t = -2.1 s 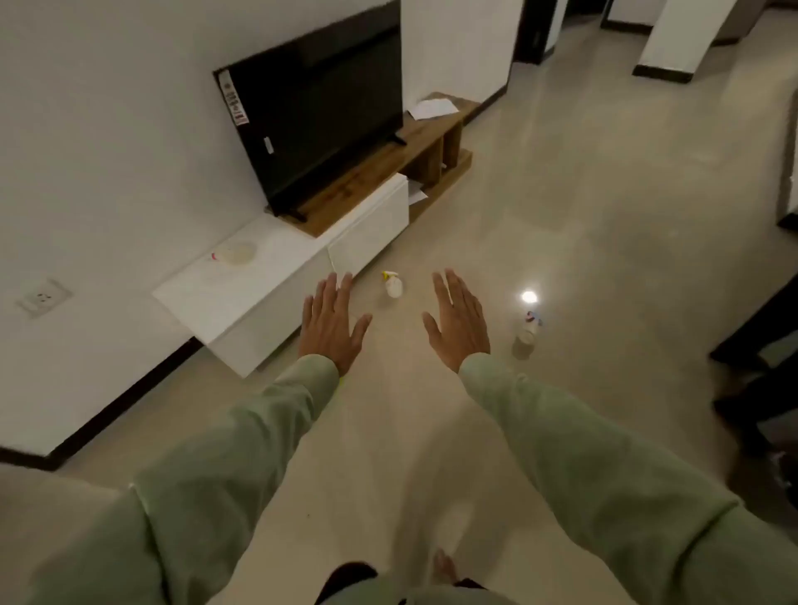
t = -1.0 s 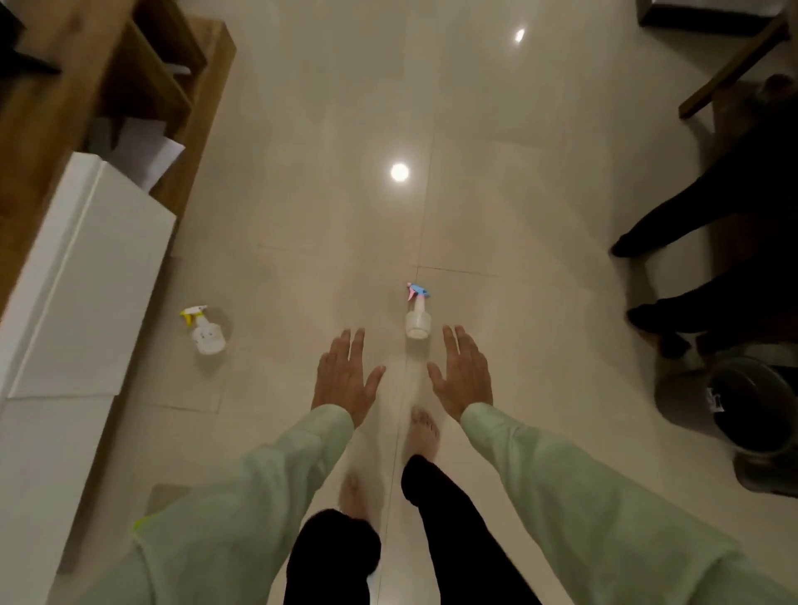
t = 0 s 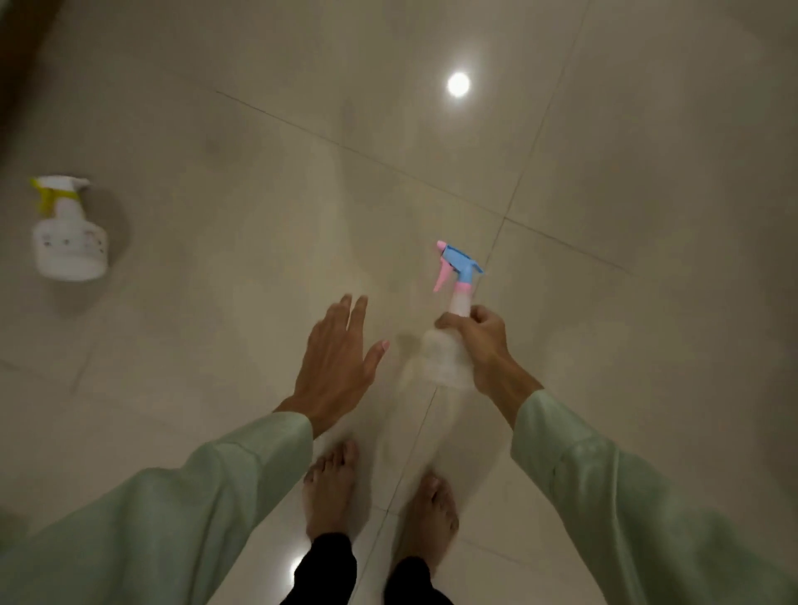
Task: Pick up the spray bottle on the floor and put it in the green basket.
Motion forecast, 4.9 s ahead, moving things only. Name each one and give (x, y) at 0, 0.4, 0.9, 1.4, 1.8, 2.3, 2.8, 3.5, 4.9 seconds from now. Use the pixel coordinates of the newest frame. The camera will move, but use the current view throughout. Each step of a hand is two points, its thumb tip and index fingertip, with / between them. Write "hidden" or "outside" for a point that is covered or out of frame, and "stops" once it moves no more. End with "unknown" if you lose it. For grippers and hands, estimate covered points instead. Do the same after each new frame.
spray bottle with blue and pink trigger: (454, 334) (250, 411) outside outside outside outside stops
spray bottle with yellow trigger: (67, 237) (67, 237) (67, 237) (67, 237) (67, 237) (67, 237) (67, 237) (67, 237) outside
left hand: (384, 338)/(361, 296) (40, 520)/outside outside outside outside outside outside outside outside
right hand: (436, 326)/(449, 321) (220, 404)/(235, 387) outside outside outside outside outside outside/(38, 188) outside

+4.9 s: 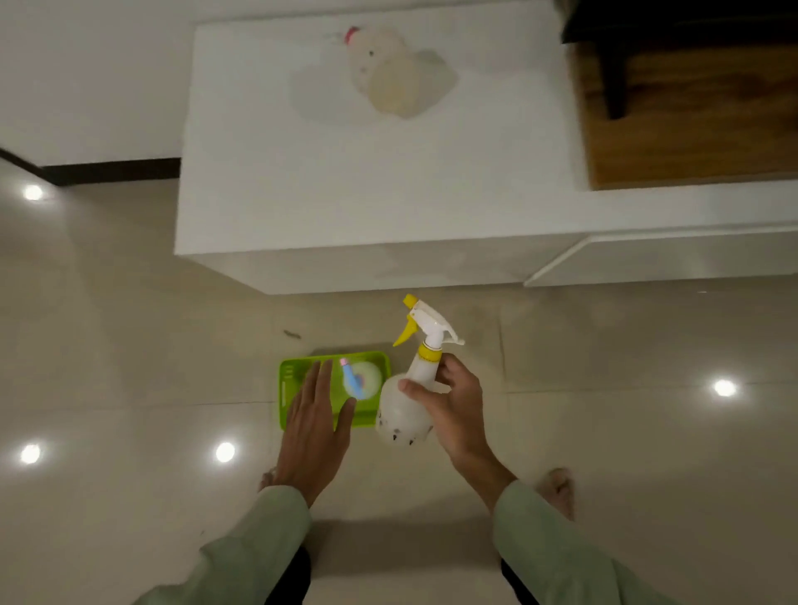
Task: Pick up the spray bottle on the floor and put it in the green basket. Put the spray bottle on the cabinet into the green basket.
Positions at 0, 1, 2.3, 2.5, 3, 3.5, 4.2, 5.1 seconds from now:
spray bottle with yellow trigger: (413, 389) (298, 379) (303, 383) stops
spray bottle with red collar: (382, 69) (382, 69) (382, 69) (382, 69) (374, 84) (348, 103) (304, 407) (324, 406)
left hand: (349, 401)/(327, 362) (257, 376)/(247, 349) (189, 83)/(179, 33) (259, 12)/outside (303, 42)/(284, 19) (252, 113)/(241, 86) (251, 412)/(250, 378) (286, 402)/(279, 370)
right hand: (402, 388)/(416, 370) (287, 379)/(300, 380) (291, 80)/(339, 33) outside (341, 63)/(372, 55) (312, 87)/(342, 88) (292, 408)/(318, 389) (316, 411)/(335, 400)

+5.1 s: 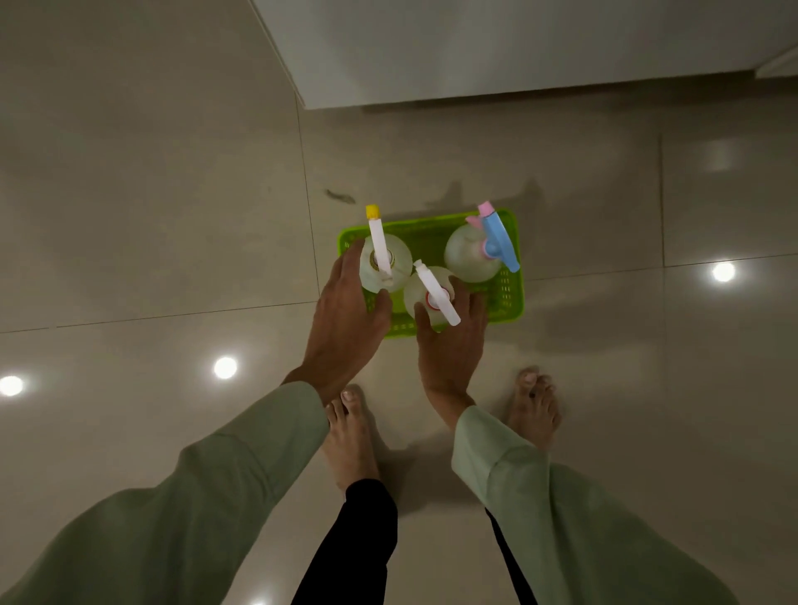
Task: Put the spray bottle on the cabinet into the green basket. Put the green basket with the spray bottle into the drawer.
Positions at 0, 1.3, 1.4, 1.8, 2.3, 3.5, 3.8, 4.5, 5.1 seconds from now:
spray bottle with yellow trigger: (384, 261) (400, 253) (403, 250) (399, 249) hidden hidden hidden hidden hidden
green plastic basket: (431, 272) (431, 272) (431, 272) (431, 272) (431, 272) (431, 272) (431, 274) (485, 253) hidden
left hand: (383, 292)/(362, 238) (405, 272)/(389, 246) (401, 267)/(394, 245) (395, 266)/(386, 244) (399, 292)/(363, 241) (375, 315)/(346, 270) (377, 313)/(340, 270) (356, 302)/(349, 235) unknown
right hand: (418, 306)/(446, 287) (477, 267)/(486, 239) (474, 264)/(486, 243) (467, 259)/(483, 243) (476, 282)/(499, 251) (486, 322)/(510, 279) (506, 299)/(519, 268) (621, 295)/(598, 253) unknown

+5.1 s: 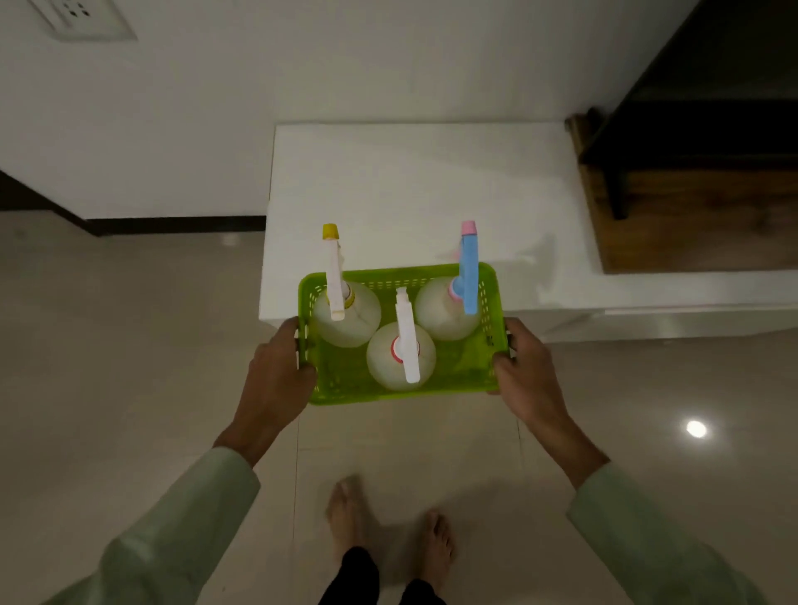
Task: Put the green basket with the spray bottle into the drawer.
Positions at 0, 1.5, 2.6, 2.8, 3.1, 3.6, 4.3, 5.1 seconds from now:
green plastic basket: (401, 333) (407, 238) (407, 238) (407, 238) (407, 238) (407, 238) (407, 238) (409, 267)
white cabinet drawer: (524, 327) (524, 327) (432, 341) (435, 344) (438, 368) (439, 401) stops
left hand: (301, 368)/(308, 320) (365, 351)/(375, 357) (401, 367)/(400, 346) (407, 375)/(401, 345) (409, 409)/(407, 383) (404, 471)/(413, 456) (355, 266)/(337, 239) (322, 279)/(324, 257)
right hand: (504, 363)/(484, 335) (440, 352)/(427, 355) (434, 364)/(436, 342) (442, 367)/(440, 342) (452, 411)/(442, 387) (467, 483)/(448, 461) (480, 259)/(509, 239) (498, 287)/(482, 255)

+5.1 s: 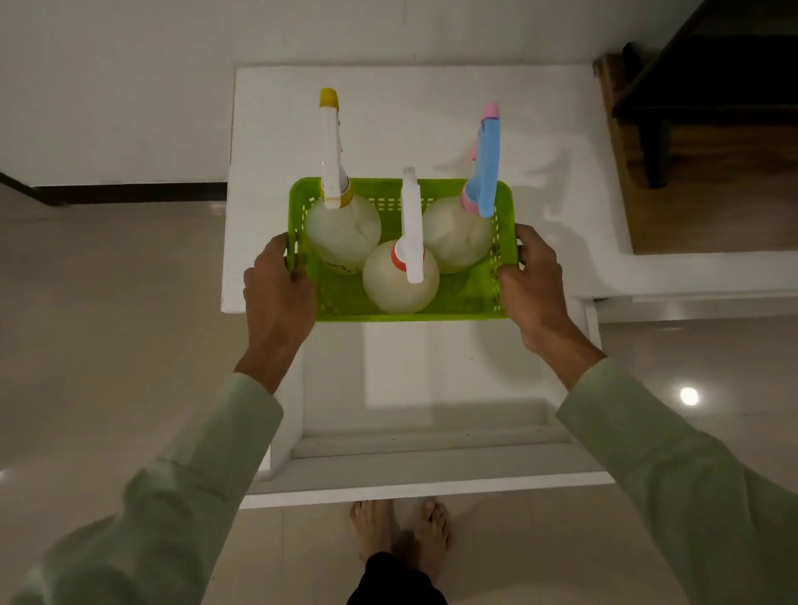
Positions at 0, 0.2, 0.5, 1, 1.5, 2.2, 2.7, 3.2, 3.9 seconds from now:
green plastic basket: (401, 251) (413, 308) (442, 394) (439, 395) (436, 392) (436, 398) (436, 398) (436, 398) hidden
white cabinet drawer: (430, 405) (430, 405) (430, 405) (430, 405) (430, 405) (430, 405) (442, 406) (440, 377) (436, 317)
left hand: (292, 267)/(295, 239) (297, 336)/(303, 294) (330, 425)/(331, 361) (361, 419)/(359, 373) (374, 417)/(369, 379) (376, 428)/(355, 391) (411, 512)/(437, 478) (409, 432)/(426, 404) (404, 306)/(403, 293)
right hand: (512, 276)/(492, 236) (525, 326)/(509, 279) (552, 409)/(539, 356) (521, 410)/(511, 386) (496, 390)/(496, 377) (503, 416)/(516, 384) (488, 489)/(478, 476) (487, 419)/(482, 394) (507, 310)/(476, 282)

